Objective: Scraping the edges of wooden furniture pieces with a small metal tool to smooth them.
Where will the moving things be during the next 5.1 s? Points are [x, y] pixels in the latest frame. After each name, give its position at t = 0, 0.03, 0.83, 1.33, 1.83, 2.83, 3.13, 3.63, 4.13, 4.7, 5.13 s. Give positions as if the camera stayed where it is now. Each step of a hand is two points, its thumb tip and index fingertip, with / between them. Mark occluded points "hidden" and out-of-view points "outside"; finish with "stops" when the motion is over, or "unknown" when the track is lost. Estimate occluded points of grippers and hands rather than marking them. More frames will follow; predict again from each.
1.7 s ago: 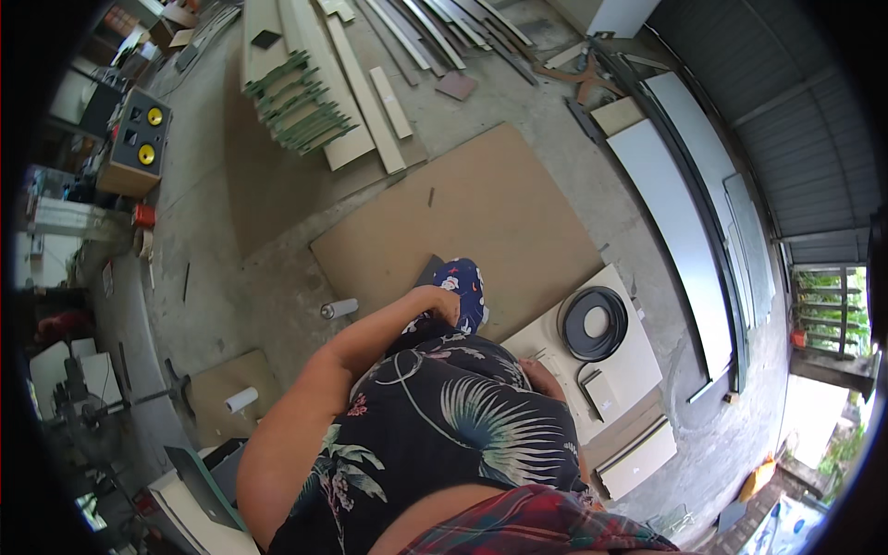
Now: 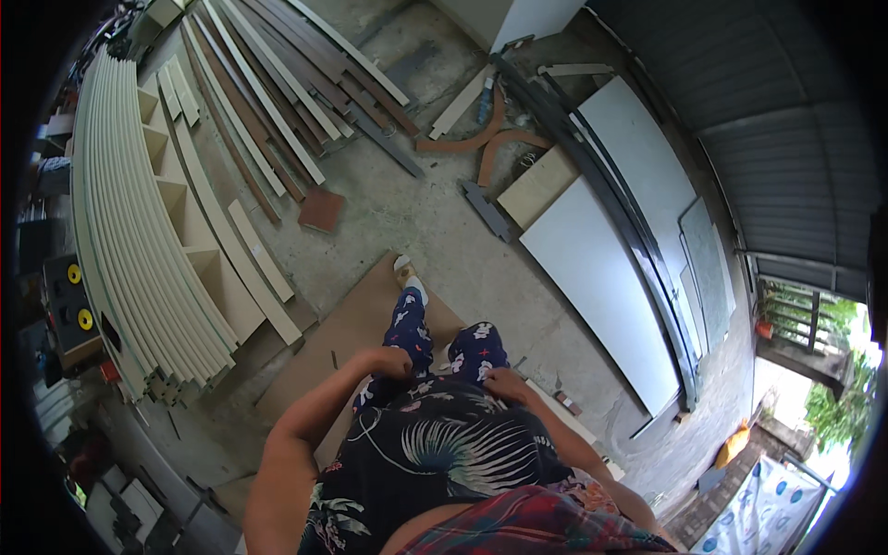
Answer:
small flat metal scraper blade: [334, 359] [334, 359] [334, 359] hidden hidden [336, 357] [341, 317] [358, 225] [402, 199] [443, 190] [437, 197]
left hand: [402, 379]/[403, 378] [400, 376]/[400, 376] [418, 300]/[420, 291] [400, 268]/[407, 260] [381, 258]/[379, 255] [335, 364]/[336, 366] [332, 362]/[334, 364] [351, 225]/[351, 224] [392, 201]/[392, 199] [314, 215]/[295, 215] [326, 223]/[307, 234]
right hand: [486, 382]/[490, 383] [486, 379]/[489, 381] [511, 305]/[513, 287] [517, 271]/[512, 263] [488, 226]/[486, 223] [480, 211]/[481, 206] [475, 212]/[478, 207] [428, 200]/[427, 192] [411, 200]/[409, 205] [449, 193]/[448, 197] [445, 197]/[445, 200]

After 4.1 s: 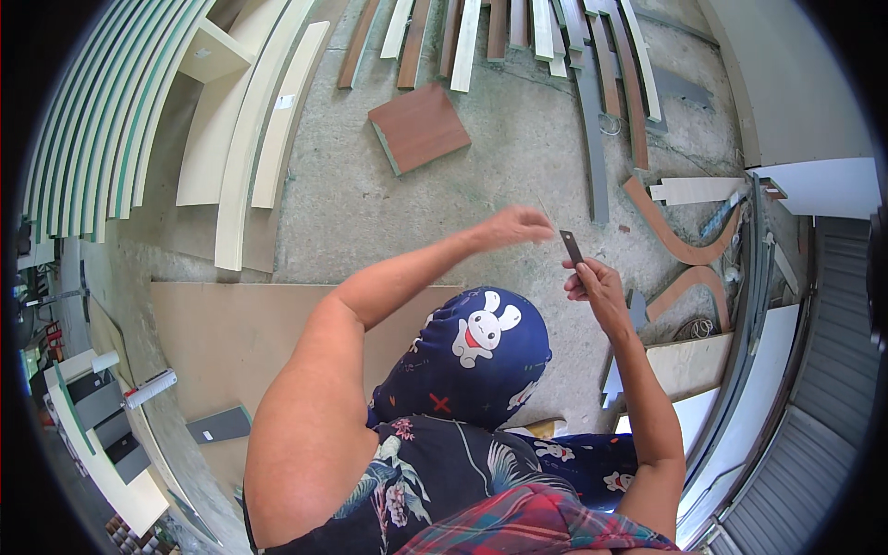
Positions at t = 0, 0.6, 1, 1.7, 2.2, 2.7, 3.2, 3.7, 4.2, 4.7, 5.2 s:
small flat metal scraper blade: [572, 248] [629, 288] [620, 293] [636, 317] [624, 302] [756, 319] [668, 426] [640, 403] [614, 382] [626, 383] [629, 382]
square reddish-brown wooden panel: [419, 128] [423, 132] [420, 145] [436, 144] [490, 162] [504, 171] [645, 260] [642, 339] [633, 338] stops
left hand: [544, 229]/[543, 226] [399, 132]/[375, 107] [405, 158]/[366, 147] [436, 157]/[392, 126] [482, 173]/[476, 117] [500, 170]/[485, 154] [654, 247]/[637, 226] [640, 325]/[632, 318] [627, 336]/[618, 329] stops
right hand: [582, 265]/[567, 267] [634, 308]/[623, 311] [624, 309]/[616, 311] [636, 330]/[632, 332] [627, 317]/[623, 317] [737, 324]/[728, 315] [650, 424]/[645, 414] [624, 407]/[625, 399] [605, 391]/[609, 384] [609, 389]/[609, 384] [615, 388]/[618, 383]

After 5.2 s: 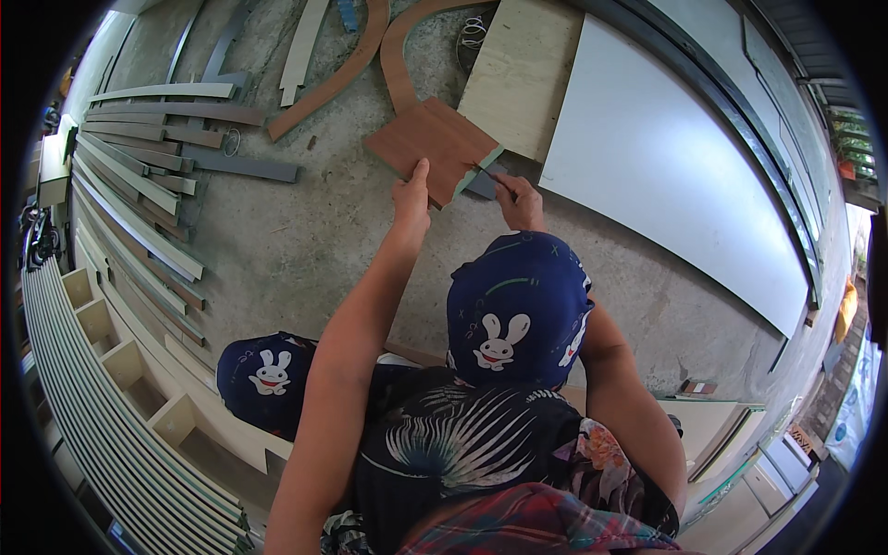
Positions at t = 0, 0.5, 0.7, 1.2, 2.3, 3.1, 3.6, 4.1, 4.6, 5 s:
small flat metal scraper blade: [486, 172] [479, 178] [467, 185] [490, 160] [533, 109] [501, 79] [540, 103] [442, 141] [491, 98] [480, 110]
square reddish-brown wooden panel: [433, 150] [435, 151] [436, 151] [437, 150] [471, 134] [448, 129] [428, 124] [478, 116] stops
left hand: [423, 158]/[422, 162] [425, 161]/[425, 165] [425, 160]/[425, 167] [423, 160]/[420, 166] [426, 146]/[444, 151] [428, 160]/[416, 143] [395, 139]/[400, 144] [453, 155]/[443, 146] stops
right hand: [499, 186]/[498, 176] [490, 190]/[485, 200] [481, 196]/[475, 208] [497, 176]/[492, 184] [524, 126]/[523, 117] [485, 97]/[495, 99] [547, 122]/[538, 124] [472, 147]/[468, 159] [509, 109]/[502, 119] [511, 111]/[504, 122]

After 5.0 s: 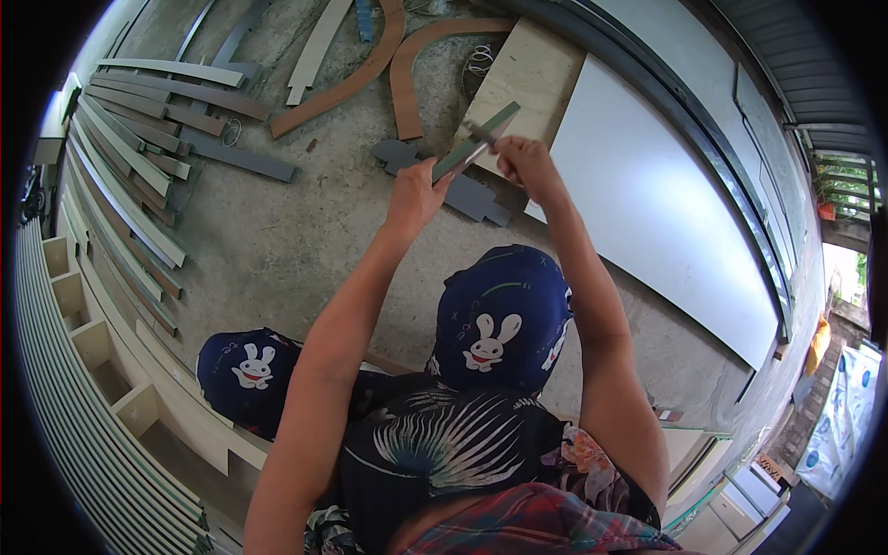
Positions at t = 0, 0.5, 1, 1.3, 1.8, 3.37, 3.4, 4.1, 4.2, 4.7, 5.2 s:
small flat metal scraper blade: [480, 135] [560, 103] [485, 120] [478, 97] [461, 151] [490, 152] [501, 148] [507, 145] [519, 142] [452, 209] [447, 227]
square reddish-brown wooden panel: [475, 143] [483, 142] [442, 173] [454, 148] [478, 145] [470, 162] [470, 164] [467, 165] [467, 164] [309, 169] [316, 207]
gray notched wooden piece: [455, 189] [455, 189] [455, 189] [455, 189] [455, 189] [455, 189] [455, 189] [455, 189] [455, 189] [455, 189] [414, 192]
left hand: [451, 176]/[442, 165] [453, 174]/[445, 163] [435, 182]/[432, 167] [450, 162]/[443, 146] [444, 174]/[442, 160] [423, 166]/[433, 166] [423, 166]/[434, 167] [429, 167]/[439, 167] [425, 164]/[435, 165] [298, 187]/[306, 185] [335, 230]/[321, 245]
right hand: [509, 139]/[500, 148] [555, 127]/[545, 128] [499, 133]/[490, 141] [496, 118]/[485, 122] [483, 160]/[477, 176] [504, 176]/[500, 188] [513, 168]/[508, 179] [518, 165]/[511, 173] [533, 156]/[526, 163] [470, 212]/[472, 207] [457, 233]/[459, 232]

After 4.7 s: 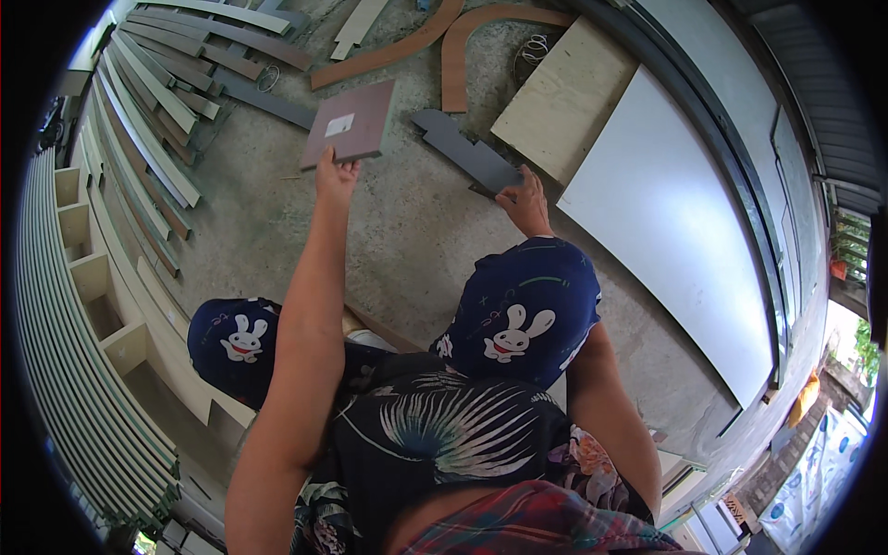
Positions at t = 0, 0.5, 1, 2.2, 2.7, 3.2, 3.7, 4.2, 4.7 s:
small flat metal scraper blade: [484, 191] [476, 209] [474, 203] [550, 130] [538, 125] [545, 114] stops
square reddish-brown wooden panel: [348, 125] [347, 166] stops
gray notched wooden piece: [469, 154] [465, 170] [449, 182] [510, 154] [501, 153] [511, 143] [498, 150] stops
left hand: [329, 143]/[337, 142] [360, 193]/[342, 206] [454, 212]/[443, 217] [474, 195]/[468, 183] [464, 192]/[458, 174] [477, 181]/[471, 161] [463, 186]/[457, 167] stops
right hand: [502, 198]/[505, 194] [485, 218]/[487, 216] [485, 209]/[483, 215] [551, 147]/[545, 155] [551, 138]/[546, 143] [558, 125]/[556, 134] [560, 129]/[557, 135] [547, 132]/[555, 135] [557, 128]/[556, 134]

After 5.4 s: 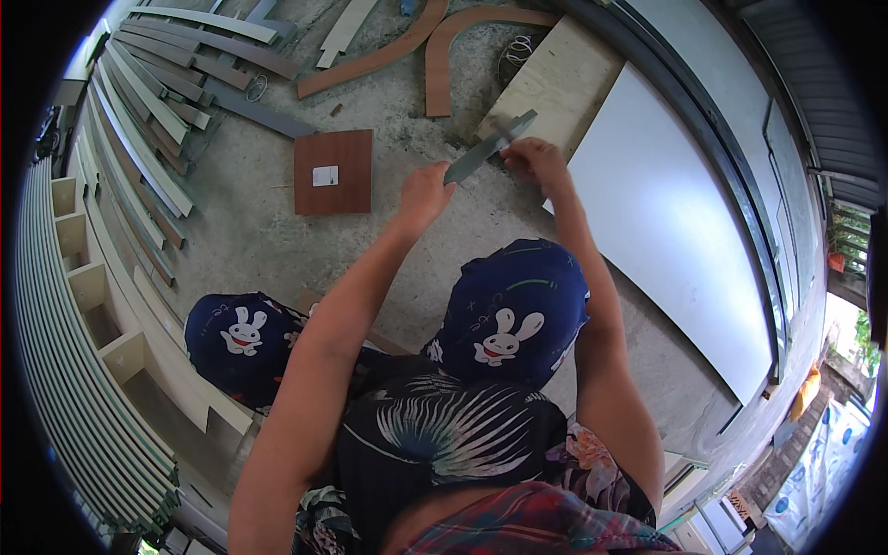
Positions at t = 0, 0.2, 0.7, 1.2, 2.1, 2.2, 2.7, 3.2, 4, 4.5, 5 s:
small flat metal scraper blade: [501, 139] [483, 151] [486, 157] [453, 187] [491, 152] [491, 150] [528, 120] [492, 142] [532, 127] [552, 159] [497, 151]
gray notched wooden piece: [487, 148] [500, 147] [490, 158] [489, 156] [505, 134] [508, 133] [509, 128] [505, 134] [510, 121] stops
left hand: [455, 185]/[449, 171] [464, 184]/[458, 169] [446, 205]/[437, 187] [435, 206]/[430, 194] [473, 165]/[464, 156] [479, 163]/[470, 154] [484, 160]/[472, 154] [484, 158]/[476, 146] [466, 154]/[453, 125] [465, 162]/[455, 138] [489, 167]/[479, 172]
right hand: [521, 141]/[516, 151] [494, 163]/[495, 170] [500, 172]/[506, 176] [478, 191]/[483, 189] [510, 167]/[515, 167] [505, 169]/[512, 170] [530, 141]/[537, 145] [507, 166]/[514, 168] [538, 154]/[544, 157] [553, 182]/[556, 184] [509, 178]/[514, 174]

